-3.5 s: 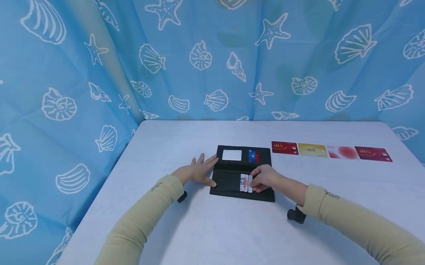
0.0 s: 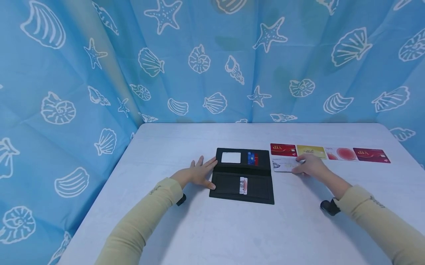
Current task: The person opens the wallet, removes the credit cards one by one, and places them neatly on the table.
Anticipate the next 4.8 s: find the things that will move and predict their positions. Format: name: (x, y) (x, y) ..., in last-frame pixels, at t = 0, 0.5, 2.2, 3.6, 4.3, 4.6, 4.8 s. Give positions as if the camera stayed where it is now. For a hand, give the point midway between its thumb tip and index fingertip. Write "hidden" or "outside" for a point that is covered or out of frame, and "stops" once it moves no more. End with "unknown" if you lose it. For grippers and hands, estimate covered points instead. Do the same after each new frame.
right hand: (293, 165) (293, 166) (278, 163) (247, 179) stops

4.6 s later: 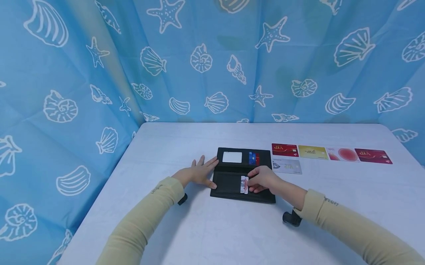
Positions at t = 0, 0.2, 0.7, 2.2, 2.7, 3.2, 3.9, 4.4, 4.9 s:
white card with red circles: (246, 185) (246, 186) (247, 185) (259, 186) (267, 185) (281, 181) (310, 171) (322, 167) (321, 166)
right hand: (248, 177) (248, 178) (249, 178) (268, 179) (278, 179) (291, 174) (320, 164) (333, 159) (333, 159)

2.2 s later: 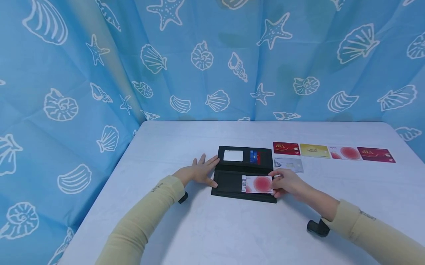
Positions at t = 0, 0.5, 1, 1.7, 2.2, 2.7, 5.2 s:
white card with red circles: (260, 185) (269, 184) (283, 180) (312, 170) (325, 166) (324, 165) (320, 168)
right hand: (269, 178) (279, 177) (293, 173) (322, 163) (335, 158) (335, 157) (326, 166)

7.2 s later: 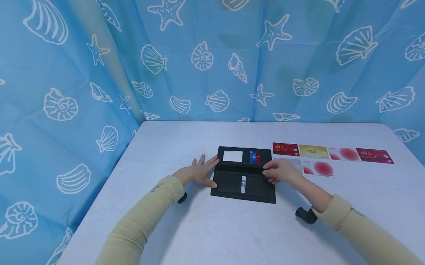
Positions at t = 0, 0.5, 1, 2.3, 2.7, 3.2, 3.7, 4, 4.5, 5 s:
silver card with diamond emblem: (243, 184) (243, 184) (243, 184) (243, 184) (243, 184) (244, 184) (250, 185) (253, 186) (259, 187) (266, 187)
right hand: (264, 169) (253, 175) (247, 177) (247, 176) (246, 177) (246, 178) (256, 179) (261, 180) (269, 181) (277, 181)

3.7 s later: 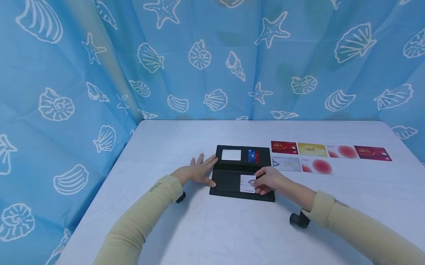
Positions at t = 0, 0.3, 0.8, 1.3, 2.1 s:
silver card with diamond emblem: (248, 184) (252, 184) (257, 185) (265, 186) (287, 175)
right hand: (255, 178) (260, 179) (268, 179) (276, 179) (296, 169)

